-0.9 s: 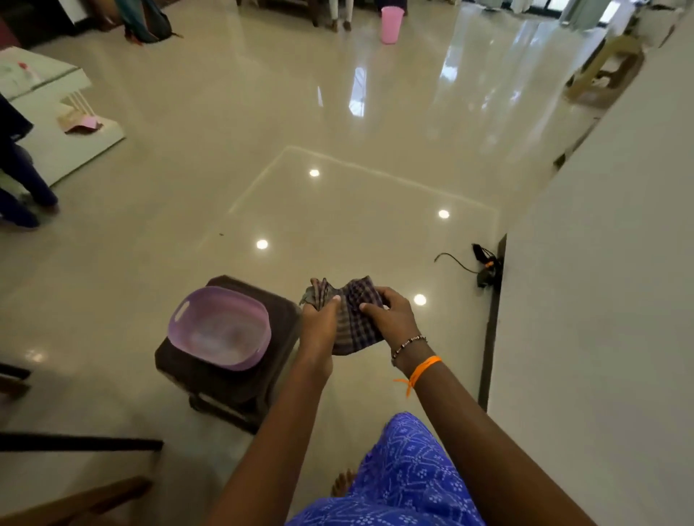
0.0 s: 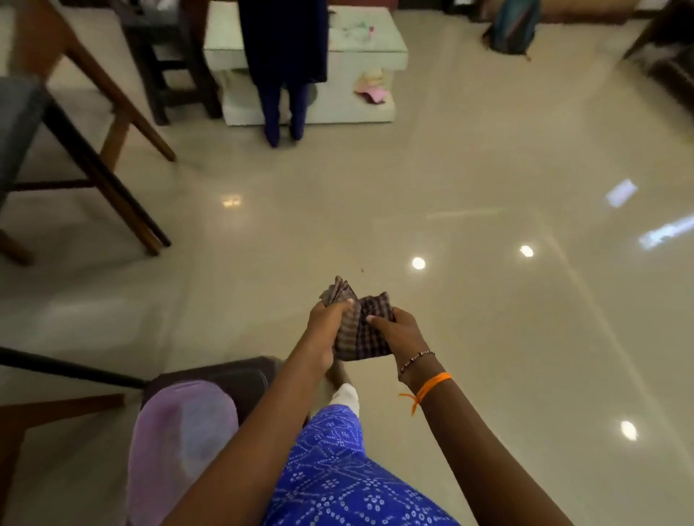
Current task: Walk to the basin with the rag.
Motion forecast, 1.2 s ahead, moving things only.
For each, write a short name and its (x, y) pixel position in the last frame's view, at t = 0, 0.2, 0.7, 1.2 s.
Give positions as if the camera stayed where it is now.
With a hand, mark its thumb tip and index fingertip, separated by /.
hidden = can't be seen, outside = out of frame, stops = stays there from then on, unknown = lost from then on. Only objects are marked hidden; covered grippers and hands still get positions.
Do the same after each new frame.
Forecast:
checkered cloth rag: (358, 321) (318, 246) (183, 206) (130, 251)
left hand: (353, 300)/(354, 304) (308, 223)/(304, 231) (173, 204)/(160, 210) (130, 257)/(116, 270)
right hand: (368, 320)/(366, 318) (329, 239)/(327, 242) (188, 192)/(180, 192) (122, 238)/(112, 248)

